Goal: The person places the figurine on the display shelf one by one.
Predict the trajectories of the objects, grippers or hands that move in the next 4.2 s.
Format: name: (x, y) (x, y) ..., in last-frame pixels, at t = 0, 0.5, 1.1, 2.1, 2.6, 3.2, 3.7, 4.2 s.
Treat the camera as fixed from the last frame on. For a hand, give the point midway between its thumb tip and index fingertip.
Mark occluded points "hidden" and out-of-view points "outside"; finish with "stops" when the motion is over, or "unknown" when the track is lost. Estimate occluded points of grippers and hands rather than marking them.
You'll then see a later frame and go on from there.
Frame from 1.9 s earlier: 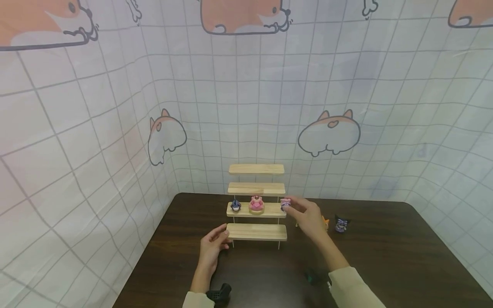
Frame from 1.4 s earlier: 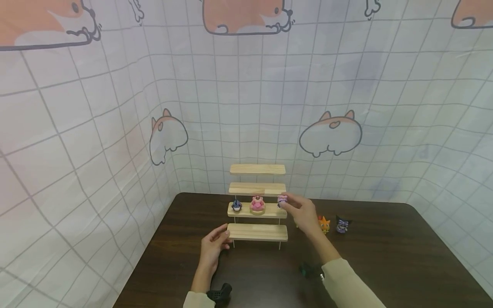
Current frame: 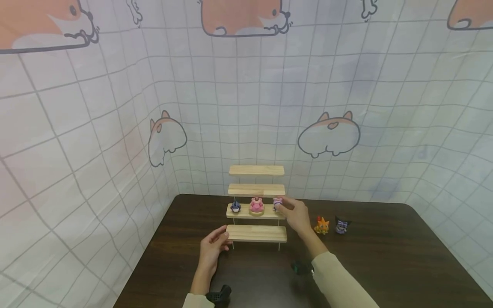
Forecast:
right hand: (276, 199) (275, 199) (277, 199) (328, 219) (343, 226) (344, 225) (339, 222) (337, 220)

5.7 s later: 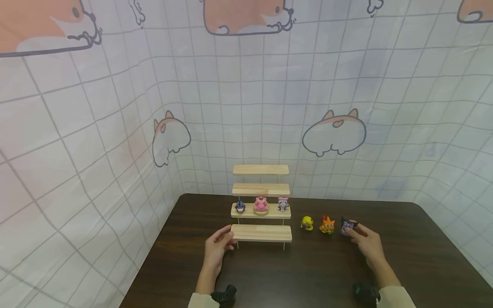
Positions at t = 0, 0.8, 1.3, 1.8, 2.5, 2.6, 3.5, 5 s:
black and purple figurine: (348, 227) (350, 229) (344, 230) (329, 229) (292, 230) (288, 230) (258, 230) (244, 226)
right hand: (344, 222) (345, 224) (339, 224) (324, 225) (288, 225) (284, 226) (256, 224) (243, 222)

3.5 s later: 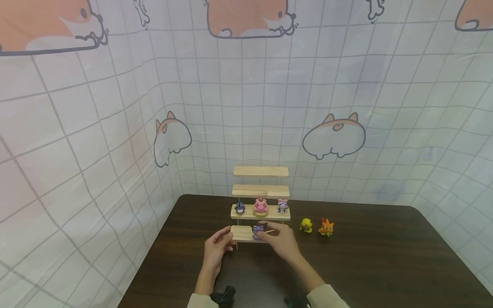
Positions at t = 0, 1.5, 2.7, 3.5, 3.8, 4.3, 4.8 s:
black and purple figurine: (258, 231) (244, 227) stops
right hand: (256, 225) (243, 223) (243, 223) (273, 235) (298, 235) (327, 230) (330, 229)

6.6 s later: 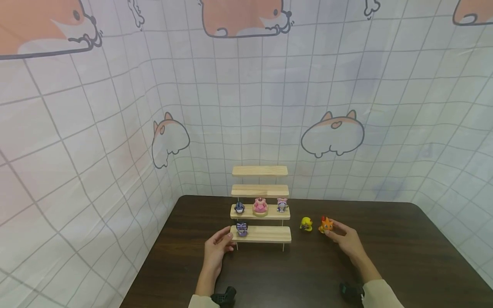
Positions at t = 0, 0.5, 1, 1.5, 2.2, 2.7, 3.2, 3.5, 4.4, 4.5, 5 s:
orange fox figurine: (327, 225) (327, 225) (327, 225) (327, 226) (325, 225) (320, 228) (311, 230) (303, 232) (277, 232) (274, 231) (266, 228)
right hand: (323, 223) (323, 222) (324, 222) (325, 223) (323, 222) (318, 225) (309, 229) (300, 230) (275, 229) (272, 229) (265, 225)

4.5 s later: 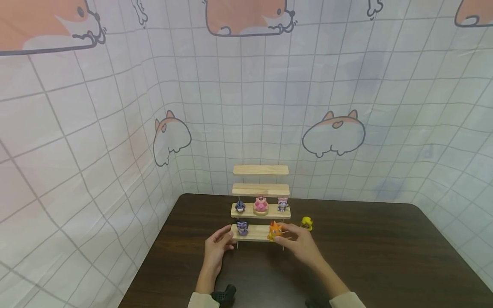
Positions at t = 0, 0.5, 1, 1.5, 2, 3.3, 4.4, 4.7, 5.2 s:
orange fox figurine: (275, 230) (267, 227) (265, 227) stops
right hand: (273, 228) (266, 224) (263, 224) (262, 224) (262, 223) (279, 229) (310, 223) (307, 221) (305, 219)

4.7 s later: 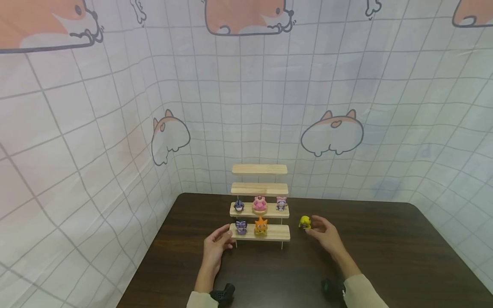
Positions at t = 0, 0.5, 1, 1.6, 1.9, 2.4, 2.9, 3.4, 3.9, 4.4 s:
yellow figurine: (305, 222) (305, 221) (305, 221) (306, 221) (305, 221) (306, 223) (305, 223) (302, 224) (294, 225) (287, 225)
right hand: (306, 220) (304, 218) (302, 218) (303, 217) (303, 217) (303, 218) (302, 218) (298, 219) (290, 220) (284, 220)

